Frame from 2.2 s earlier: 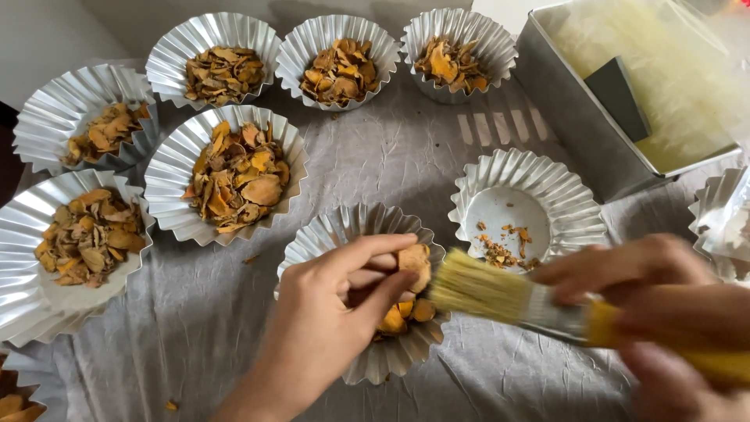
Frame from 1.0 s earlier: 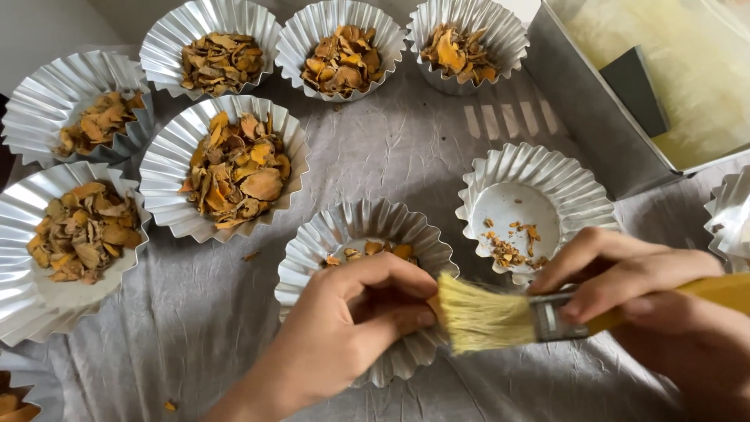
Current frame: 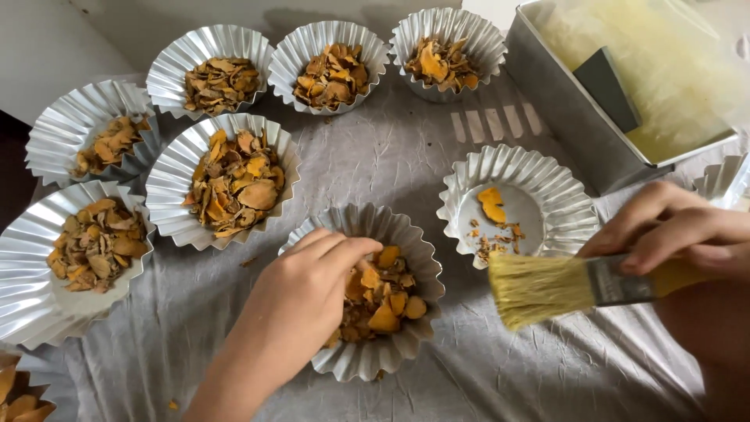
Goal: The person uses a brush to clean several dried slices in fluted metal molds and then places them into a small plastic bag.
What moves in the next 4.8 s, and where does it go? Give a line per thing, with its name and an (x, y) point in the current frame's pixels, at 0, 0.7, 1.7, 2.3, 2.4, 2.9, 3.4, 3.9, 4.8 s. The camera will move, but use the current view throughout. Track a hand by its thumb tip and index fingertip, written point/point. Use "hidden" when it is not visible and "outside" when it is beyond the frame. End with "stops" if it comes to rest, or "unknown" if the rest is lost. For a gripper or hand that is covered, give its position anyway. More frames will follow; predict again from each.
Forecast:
yellow-handled brush: (645, 279) (550, 287) (617, 274) (587, 250) (572, 263) (563, 264) (562, 281) (559, 302) (583, 349)
small oval orange dried slice: hidden (402, 259) (471, 183) (510, 194) stops
small brownish dried slice: hidden hidden hidden hidden hidden hidden (401, 251) (397, 244) (397, 237)
left hand: (352, 269)/(378, 243) (394, 274)/(396, 266) (455, 262)/(471, 223) (367, 294)/(367, 279) (373, 285)/(370, 276) (393, 287)/(401, 246) (392, 270)/(400, 236) (385, 267)/(398, 235) (389, 258)/(402, 228)
right hand: (684, 239)/(628, 273) (536, 276)/(498, 277) (660, 254)/(599, 248) (618, 225)/(555, 218) (606, 233)/(546, 236) (614, 247)/(545, 245) (589, 263)/(518, 253) (536, 292)/(502, 276) (563, 336)/(523, 334)

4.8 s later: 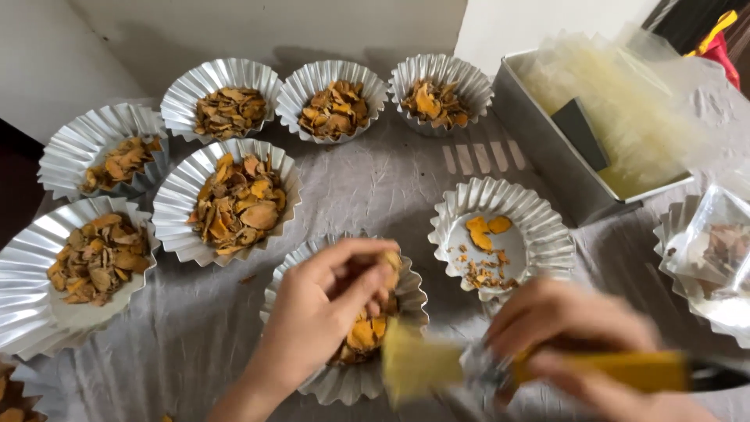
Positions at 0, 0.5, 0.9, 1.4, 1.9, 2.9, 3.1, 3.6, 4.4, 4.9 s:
yellow-handled brush: (557, 368) (656, 267) (621, 275) (526, 322) (507, 343) (547, 301) (580, 339) (630, 298) (538, 319) (535, 350)
small brownish dried slice: (390, 261) (496, 254) (504, 246) (514, 236) stops
orange dried slice: hidden hidden hidden hidden hidden (406, 309) (422, 321) (455, 254) stops
large round tan dried slice: hidden hidden hidden hidden hidden hidden hidden hidden (375, 262) (416, 276)
left hand: (383, 281)/(396, 253) (458, 297)/(478, 265) (363, 350)/(371, 304) (361, 311)/(381, 293) (384, 304)/(394, 294) (400, 308)/(409, 304) (409, 317)/(419, 310) (420, 288)/(436, 236) (369, 282)/(379, 256) (400, 298)/(402, 273)
right hand: (539, 355)/(504, 354) (698, 266)/(669, 250) (654, 267)/(626, 256) (515, 309)/(491, 301) (491, 343)/(478, 327) (561, 312)/(524, 306) (564, 331)/(555, 324) (668, 280)/(617, 281) (549, 309)/(510, 299) (549, 336)/(513, 336)

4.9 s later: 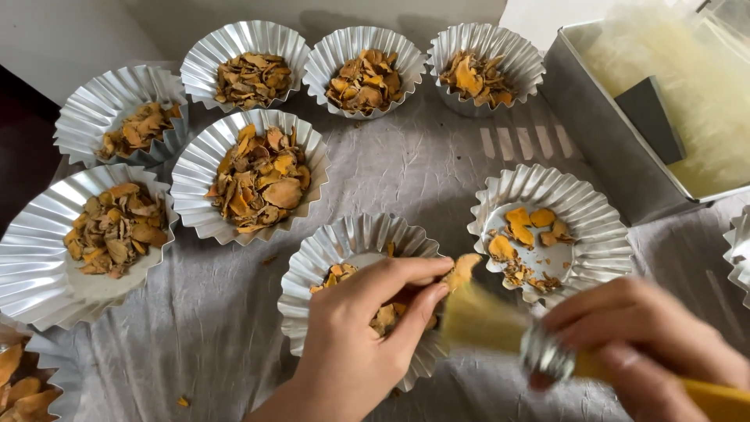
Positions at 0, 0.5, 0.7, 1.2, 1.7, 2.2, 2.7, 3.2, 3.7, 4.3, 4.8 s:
yellow-handled brush: (598, 363) (622, 351) (631, 328) (646, 328) (666, 412) (652, 375) (590, 370) (616, 356) (631, 343) outside outside
large round tan dried slice: (462, 271) (464, 294) (468, 289) (473, 302) (491, 230) (518, 269) stops
orange-tan dried slice: hidden hidden hidden hidden hidden hidden hidden (453, 289) (465, 303) (464, 249) (518, 222)
left hand: (443, 294)/(448, 267) (455, 312)/(464, 283) (447, 307)/(459, 277) (451, 298)/(464, 276) (485, 287)/(514, 256) (399, 311)/(410, 267) (440, 304)/(451, 268) (441, 303)/(458, 273) (460, 321)/(469, 284) (453, 283)/(467, 250) (389, 289)/(400, 255)
right hand: (617, 350)/(569, 345) (634, 331)/(602, 329) (616, 331)/(597, 330) (663, 313)/(608, 309) (681, 378)/(621, 403) (667, 353)/(608, 361) (588, 350)/(556, 333) (629, 335)/(577, 330) (657, 318)/(600, 321) (683, 409)/outside (660, 398)/outside

